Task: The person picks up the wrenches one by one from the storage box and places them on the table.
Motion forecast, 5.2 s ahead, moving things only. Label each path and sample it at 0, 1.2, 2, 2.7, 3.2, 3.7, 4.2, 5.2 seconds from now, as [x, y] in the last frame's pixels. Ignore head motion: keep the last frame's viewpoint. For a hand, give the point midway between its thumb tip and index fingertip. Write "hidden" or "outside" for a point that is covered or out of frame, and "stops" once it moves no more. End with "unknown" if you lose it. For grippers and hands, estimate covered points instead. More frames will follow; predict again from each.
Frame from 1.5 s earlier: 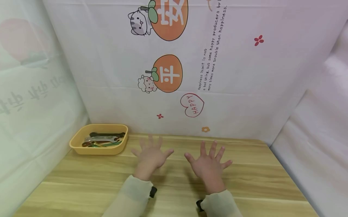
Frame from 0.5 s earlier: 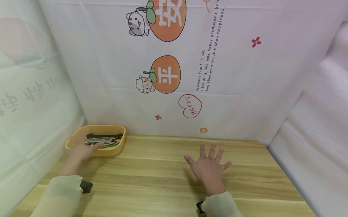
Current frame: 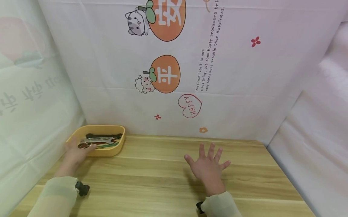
yellow plastic storage box: [97, 141] [96, 141] [105, 145] [119, 148] [126, 150] [137, 154] [145, 156] [150, 158]
silver open-end wrench: [99, 140] [99, 140] [108, 144] [120, 146] [127, 148] [137, 152] [145, 155] [149, 156]
gold ratchet wrench: hidden [93, 146] [106, 151] [118, 155] [127, 158] [137, 161] [146, 164] [151, 165]
left hand: [87, 139] [80, 145] [88, 148] [101, 151] [108, 153] [120, 157] [128, 160] [129, 155]

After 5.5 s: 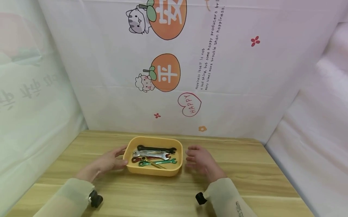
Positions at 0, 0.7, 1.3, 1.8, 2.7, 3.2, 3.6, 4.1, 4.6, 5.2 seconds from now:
yellow plastic storage box: [153, 156] [165, 156] [173, 158] [176, 159] [179, 165] [180, 166] stops
silver open-end wrench: [152, 154] [162, 154] [168, 155] [171, 157] [173, 163] [174, 164] stops
gold ratchet wrench: [154, 163] [165, 164] [172, 165] [175, 167] [178, 174] [180, 175] stops
left hand: [131, 154] [143, 154] [149, 149] [153, 151] [155, 155] [155, 157] [155, 158] [155, 158] [155, 150] [173, 149]
right hand: [190, 150] [194, 152] [202, 151] [205, 151] [209, 157] [210, 158] stops

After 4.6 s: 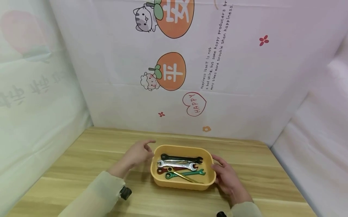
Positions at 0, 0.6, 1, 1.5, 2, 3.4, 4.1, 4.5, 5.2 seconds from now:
left hand: [159, 148] [177, 148] [187, 156] [189, 155] [187, 159] [188, 164] [187, 163] [185, 165] [185, 161]

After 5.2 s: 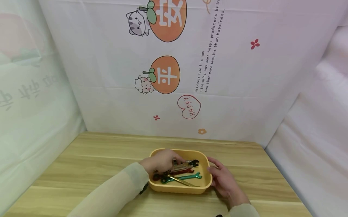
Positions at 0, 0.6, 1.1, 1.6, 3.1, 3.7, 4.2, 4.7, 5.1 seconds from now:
silver open-end wrench: [176, 167] [168, 152] [160, 145] [138, 147] [85, 163] stops
left hand: [180, 164] [175, 145] [164, 137] [142, 140] [90, 156] unknown

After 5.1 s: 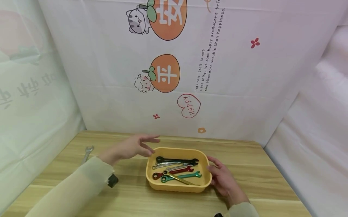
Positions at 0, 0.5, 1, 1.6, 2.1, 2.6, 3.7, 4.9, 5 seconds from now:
gold ratchet wrench: [179, 179] [179, 179] [179, 179] [179, 179] [182, 180] [182, 180] [177, 161] [154, 144] [150, 145]
left hand: [160, 144] [185, 162] [191, 170] [189, 172] [187, 172] [188, 175] [183, 159] [158, 140] [153, 141]

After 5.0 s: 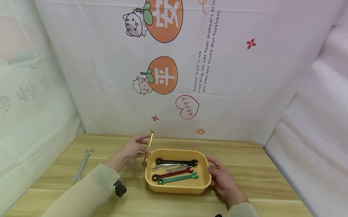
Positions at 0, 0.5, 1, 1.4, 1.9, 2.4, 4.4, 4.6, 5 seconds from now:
gold ratchet wrench: [149, 147] [131, 150] [121, 157] [112, 165] [102, 167] [96, 168] [86, 170] [86, 170] hidden
left hand: [152, 142] [134, 146] [124, 152] [115, 159] [106, 161] [98, 164] [96, 156] [107, 150] [134, 145]

